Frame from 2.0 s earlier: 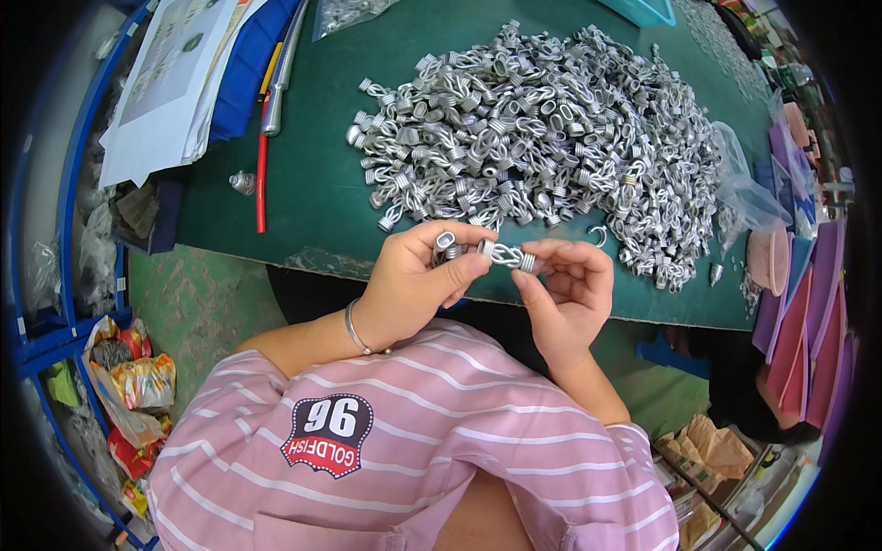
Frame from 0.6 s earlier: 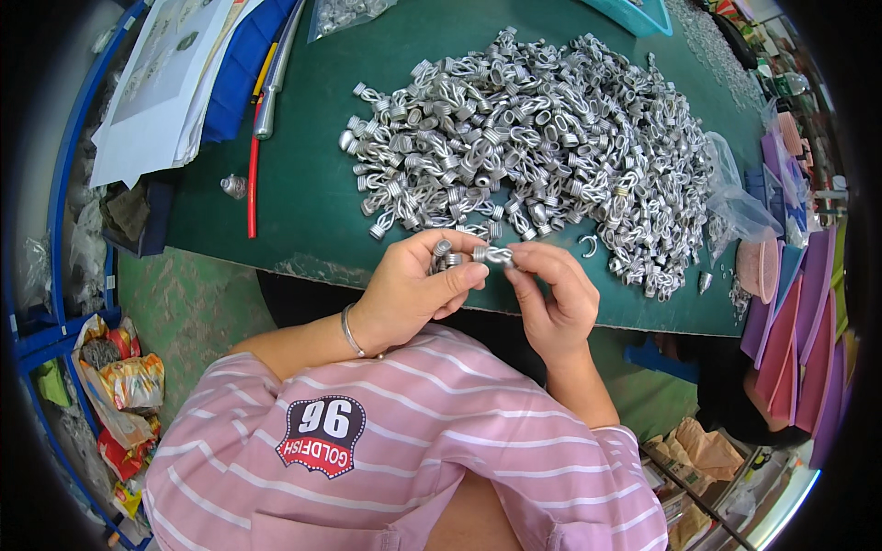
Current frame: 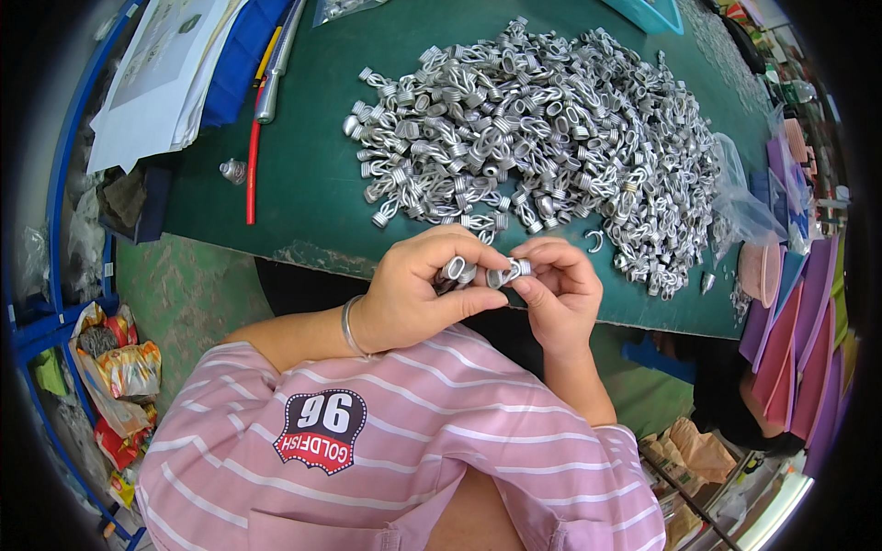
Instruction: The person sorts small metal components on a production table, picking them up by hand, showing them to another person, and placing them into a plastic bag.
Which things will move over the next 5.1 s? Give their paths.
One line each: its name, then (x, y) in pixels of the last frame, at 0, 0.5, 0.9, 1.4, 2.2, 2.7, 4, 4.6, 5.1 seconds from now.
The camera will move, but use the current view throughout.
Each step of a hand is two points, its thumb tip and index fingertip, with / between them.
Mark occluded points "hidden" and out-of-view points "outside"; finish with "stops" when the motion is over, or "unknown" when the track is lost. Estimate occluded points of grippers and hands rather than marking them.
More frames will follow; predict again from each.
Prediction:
handful of silver metal components: (453, 273) (447, 301) (364, 301) hidden hidden hidden hidden hidden hidden
silver twisted metal component: (506, 273) (466, 281) hidden hidden hidden hidden hidden hidden hidden
silver twisted metal component: hidden hidden (525, 218) (537, 260) (419, 247) (432, 259) (433, 256) hidden hidden
silver twisted metal component: hidden hidden hidden hidden (486, 235) (485, 267) (453, 257) hidden hidden
silver twisted metal component: hidden hidden hidden hidden hidden (488, 229) (486, 263) (443, 279) (433, 253)
left hand: (492, 290)/(503, 264) (468, 266)/(492, 260) (382, 280)/(392, 278) (416, 281)/(421, 266) (456, 256)/(457, 251) (478, 286)/(472, 254) (478, 278)/(477, 248) (461, 247)/(474, 233) (466, 260)/(467, 255)
right hand: (515, 282)/(535, 249) (503, 304)/(511, 297) (531, 236)/(545, 218) (544, 267)/(545, 253) (503, 235)/(510, 222) (514, 267)/(507, 254) (512, 273)/(510, 263) (524, 225)/(524, 213) (525, 241)/(530, 230)

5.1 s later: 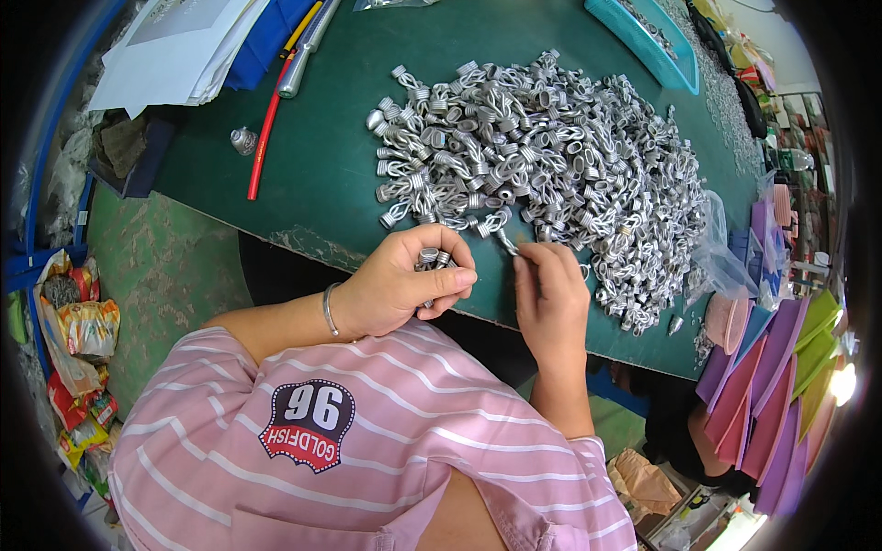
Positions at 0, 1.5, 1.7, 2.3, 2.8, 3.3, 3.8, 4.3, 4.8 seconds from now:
silver twisted metal component: (436, 262) (331, 292) hidden hidden hidden hidden hidden hidden hidden
silver twisted metal component: hidden (487, 236) (506, 236) (494, 270) (381, 279) (401, 248) (420, 263) (386, 227) (406, 257)
silver twisted metal component: hidden hidden hidden hidden hidden (503, 236) (469, 271) hidden hidden
silver twisted metal component: hidden hidden hidden hidden hidden (462, 239) (462, 239) (460, 242) (463, 274)
left hand: (468, 273)/(468, 269) (342, 270)/(357, 269) (385, 216)/(401, 213) (358, 317)/(362, 310) (406, 243)/(421, 263) (428, 259)/(434, 246) (457, 288)/(464, 259) (413, 231)/(407, 229) (444, 289)/(448, 256)
right hand: (520, 263)/(527, 254) (479, 243)/(495, 220) (507, 261)/(518, 244) (499, 286)/(523, 259) (457, 263)/(463, 248) (512, 242)/(523, 221) (476, 290)/(498, 273) (482, 251)/(492, 237) (477, 291)/(480, 274)

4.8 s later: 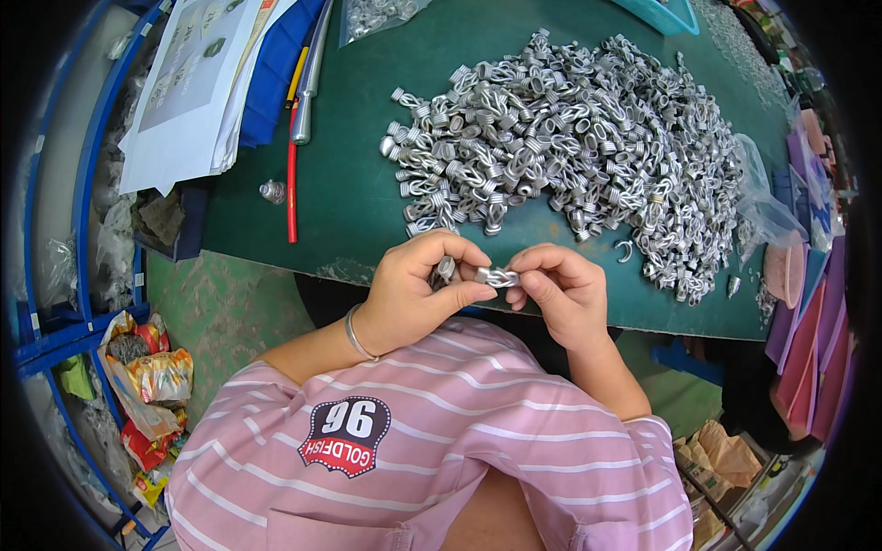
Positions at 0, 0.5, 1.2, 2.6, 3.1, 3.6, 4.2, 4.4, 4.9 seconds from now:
silver twisted metal component: (498, 277) (496, 284) (489, 264) (379, 318) hidden hidden hidden hidden hidden
silver twisted metal component: hidden hidden hidden hidden (553, 256) (547, 267) (517, 296) (520, 289) (524, 275)
left hand: (485, 293)/(482, 261) (471, 275)/(486, 255) (479, 268)/(483, 236) (392, 293)/(403, 291) (466, 231)/(479, 228) (423, 333)/(437, 312) (506, 312)/(510, 279) (508, 310)/(511, 278) (493, 289)/(507, 261)
right hand: (517, 290)/(517, 273) (513, 317)/(547, 287) (512, 267)/(494, 264) (433, 256)/(411, 230) (579, 270)/(576, 254) (562, 269)/(570, 260) (537, 304)/(533, 285) (536, 297)/(542, 277) (549, 288)/(557, 279)

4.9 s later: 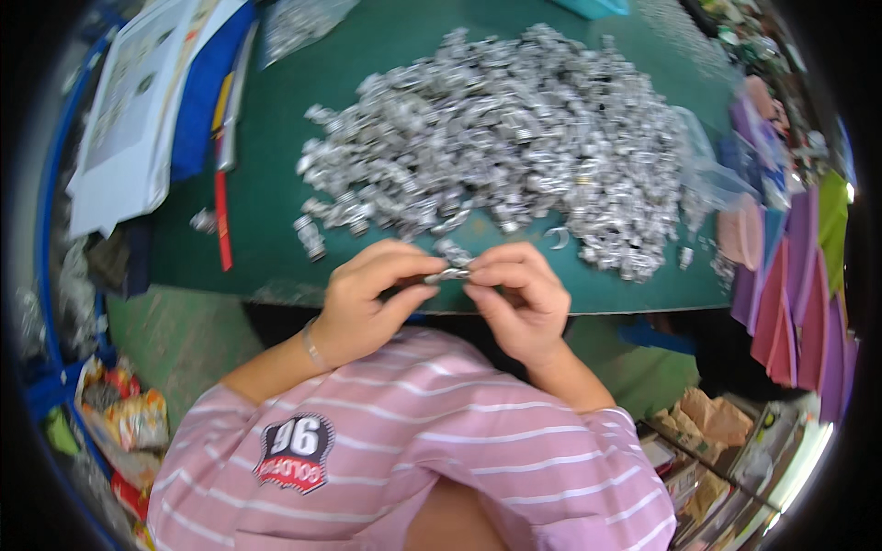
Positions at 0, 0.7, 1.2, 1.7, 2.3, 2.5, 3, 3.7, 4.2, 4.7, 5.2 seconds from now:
red pen-shaped tool: (222, 220) (222, 220) (222, 220) (222, 220) (222, 220) (222, 220) (222, 220) (253, 195) (558, 278) (545, 324) (549, 313)
silver twisted metal component: (448, 275) (716, 180) hidden hidden hidden hidden hidden hidden hidden hidden hidden
silver twisted metal component: (453, 253) (453, 253) (443, 262) (442, 279) (445, 281) (446, 280) (459, 282) (469, 285) (461, 282) stops
left hand: (422, 293)/(429, 263) (407, 280)/(413, 264) (431, 283)/(429, 246) (434, 298)/(427, 271) (429, 297)/(427, 270) (432, 296)/(427, 271) (452, 296)/(447, 280) (463, 302)/(455, 285) (453, 304)/(443, 290) stops
right hand: (477, 284)/(482, 274) (701, 171)/(703, 164) (457, 278)/(464, 267) (456, 293)/(481, 258) (461, 293)/(489, 260) (462, 293)/(489, 262) (371, 174)/(353, 158) (257, 184)/(234, 182) (522, 255)/(537, 256) (487, 288)/(505, 290) (499, 280)/(508, 273)

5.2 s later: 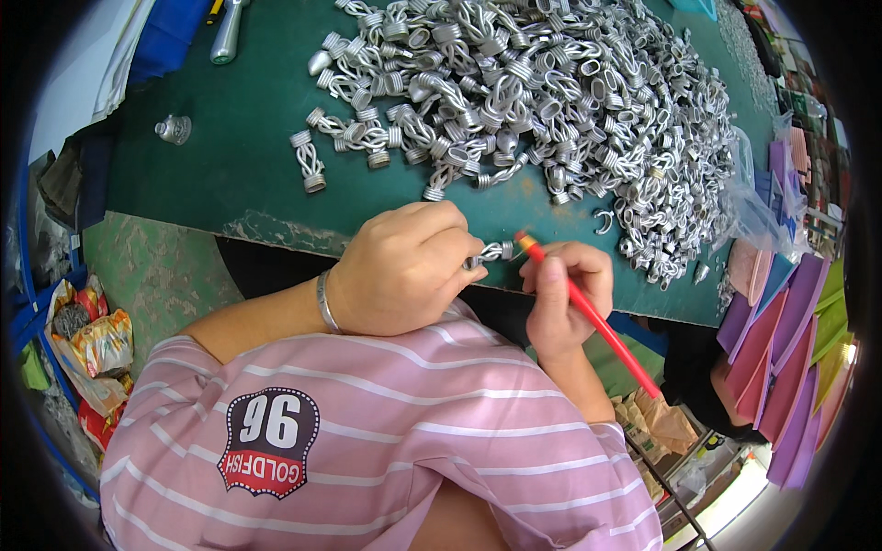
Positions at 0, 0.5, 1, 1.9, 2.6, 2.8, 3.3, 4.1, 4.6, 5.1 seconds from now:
red pen-shaped tool: (590, 313) (565, 297) (578, 309) (544, 302) hidden hidden hidden hidden hidden hidden
silver twisted metal component: (491, 252) (492, 256) (495, 261) (462, 231) (386, 180) (383, 180) (386, 189) (395, 188) stops
left hand: (472, 271)/(472, 251) (472, 271)/(475, 238) (466, 265)/(471, 235) (464, 240)/(453, 214) (393, 184)/(381, 165) (395, 178)/(380, 163) (405, 186)/(386, 171) (414, 191)/(390, 175) (423, 195)/(395, 176) (415, 191)/(389, 176)
right hand: (539, 258)/(550, 252) (504, 267)/(534, 252) (495, 287)/(563, 253) (473, 245)/(495, 231) unknown

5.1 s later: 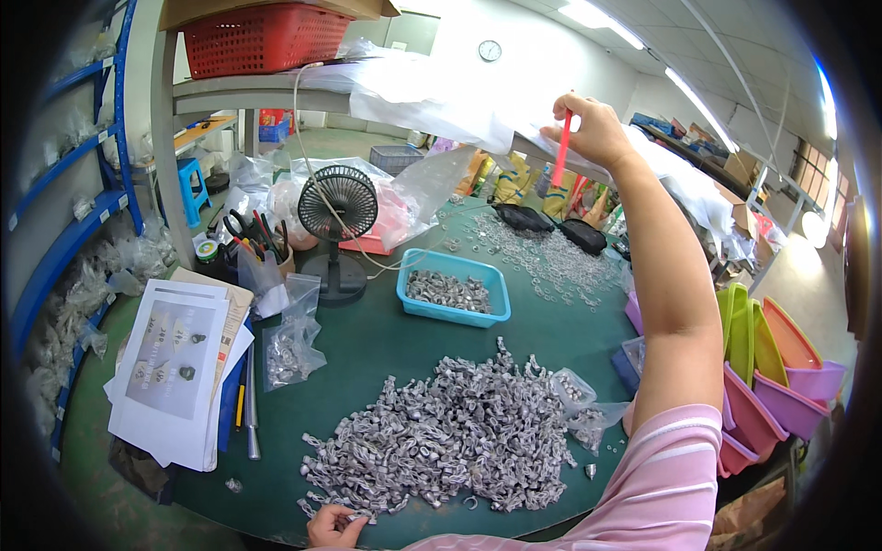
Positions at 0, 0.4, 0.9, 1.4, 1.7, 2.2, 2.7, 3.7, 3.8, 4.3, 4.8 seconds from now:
red pen-shaped tool: (562, 147) (528, 134) (571, 100) hidden hidden hidden (612, 144) outside outside (267, 536) (268, 531)
left hand: (366, 517)/(351, 513) (362, 519)/(348, 515) (360, 514)/(348, 506) (367, 503)/(362, 492) (367, 491)/(360, 481) (371, 464)/(363, 453) (361, 494)/(353, 480) outside unknown
right hand: (545, 128)/(561, 112) (511, 101)/(522, 93) (563, 54)/(559, 55) (426, 218)/(421, 207) (334, 256)/(329, 245) (287, 251)/(281, 241) (601, 95)/(583, 83) outside outside (237, 532)/(235, 527) (237, 525)/(236, 522)

